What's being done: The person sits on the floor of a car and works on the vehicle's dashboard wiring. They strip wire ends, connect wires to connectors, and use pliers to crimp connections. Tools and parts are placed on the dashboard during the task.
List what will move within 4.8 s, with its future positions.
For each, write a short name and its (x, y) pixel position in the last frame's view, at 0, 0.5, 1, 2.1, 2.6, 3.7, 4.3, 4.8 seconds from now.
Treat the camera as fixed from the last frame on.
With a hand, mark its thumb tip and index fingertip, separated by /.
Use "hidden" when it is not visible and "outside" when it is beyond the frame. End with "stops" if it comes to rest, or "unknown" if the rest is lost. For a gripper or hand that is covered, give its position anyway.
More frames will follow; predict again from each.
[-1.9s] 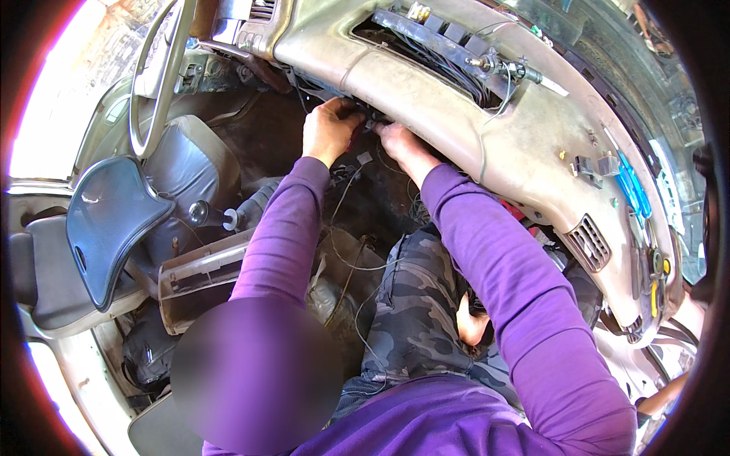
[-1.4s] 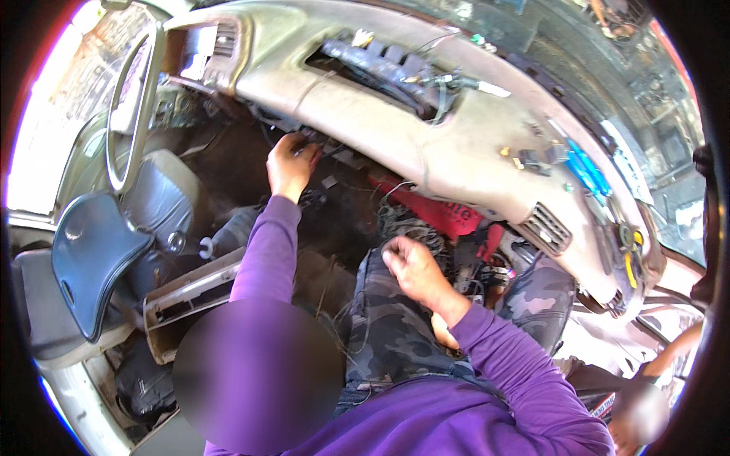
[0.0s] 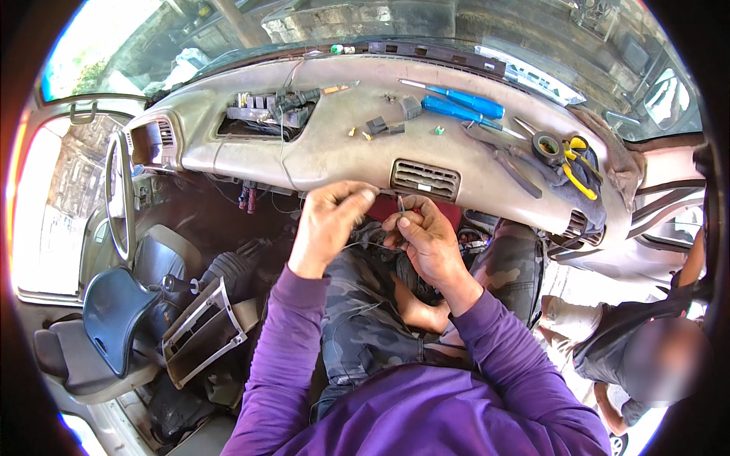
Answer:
thin grey wire: (371, 243) (372, 261) (374, 254) (378, 245) (376, 250) (368, 255) stops
left hand: (367, 193)/(372, 194) (368, 232)/(370, 227) (365, 246)/(366, 242) (368, 250)/(373, 250) (373, 256)/(374, 241) (359, 250)/(361, 252) (365, 258)/(364, 247) (343, 256)/(341, 256)
right hand: (400, 217)/(397, 207) (381, 243)/(382, 250) (385, 251)/(382, 257) (383, 251)/(380, 248) (383, 253)/(380, 252) (373, 255)/(374, 249) (375, 252)/(374, 252) (391, 230)/(392, 229)

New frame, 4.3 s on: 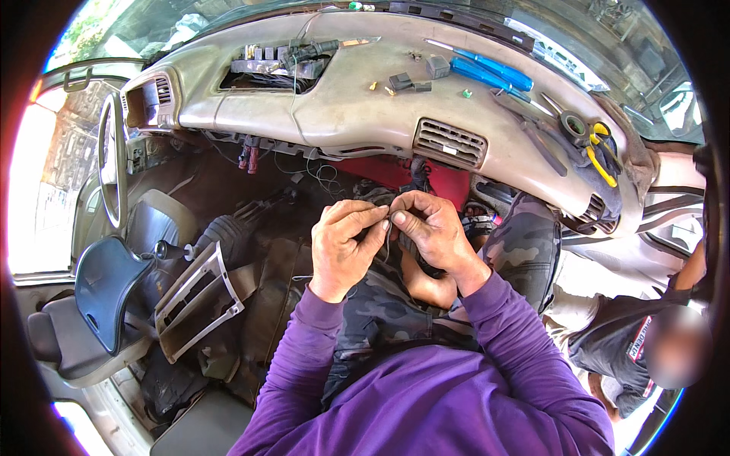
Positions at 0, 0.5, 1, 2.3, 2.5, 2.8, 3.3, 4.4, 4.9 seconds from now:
small square relay: hidden hidden hidden (361, 201) (364, 202) (366, 203) (364, 205) (360, 214) (356, 216)
thin grey wire: (388, 222) (389, 222) (387, 214) (380, 204) (381, 211) (386, 207) (389, 203) (378, 222) (375, 226)
left hand: (382, 223)/(381, 211) (358, 219)/(356, 219) (384, 217)/(386, 220) (347, 210)/(355, 189) (358, 214)/(358, 188) (375, 219)/(360, 187) (377, 217)/(359, 191) (371, 226)/(355, 205) (368, 230)/(350, 207)
right hand: (392, 217)/(390, 217) (410, 194)/(411, 194) (393, 214)/(395, 210) (391, 218)/(390, 214) (393, 220)/(394, 214) (392, 223)/(395, 217) (389, 227)/(394, 221) (389, 233)/(386, 225) (386, 237)/(384, 232)

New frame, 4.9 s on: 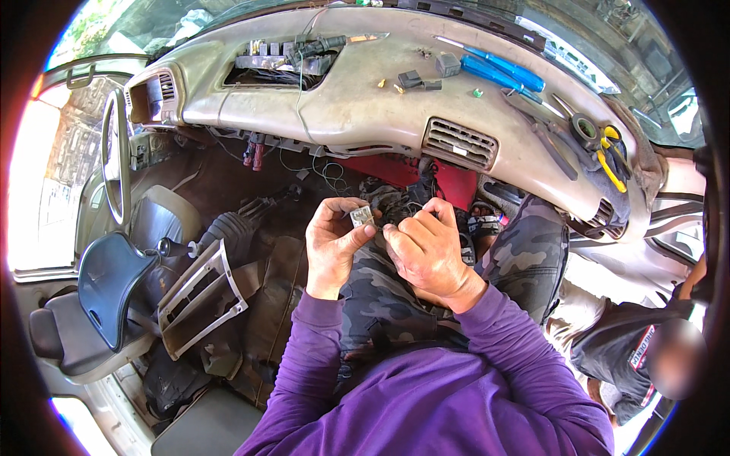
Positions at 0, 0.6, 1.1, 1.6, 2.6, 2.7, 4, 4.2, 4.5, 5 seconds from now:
test light probe with dark handle: (322, 44) (322, 44) (322, 44) (322, 44) (322, 44) (322, 44) (311, 140) (321, 216) (326, 226) (334, 215)
small square relay: (362, 217) (359, 214) (362, 213) (366, 214) (358, 222) (356, 221) (290, 183) (280, 170) (275, 158) (269, 164)
thin grey wire: (381, 227) (380, 220) (381, 220) (384, 221) (378, 227) (376, 226) (320, 178) (315, 168) (307, 158) (300, 165)
left hand: (374, 231)/(356, 207) (346, 200)/(363, 197) (383, 230)/(368, 194) (386, 227)/(374, 200) (370, 225)/(365, 208) (366, 223)/(362, 206) (302, 179)/(290, 179) (293, 166)/(284, 169) (287, 158)/(273, 155) (286, 163)/(269, 153)
right hand: (392, 238)/(390, 233) (394, 233)/(394, 227) (394, 234)/(394, 227) (395, 233)/(394, 230) (393, 245)/(388, 225) (392, 244)/(388, 222) (338, 98)/(325, 73) (333, 196)/(313, 176) (342, 223)/(320, 199) (340, 214)/(327, 194)

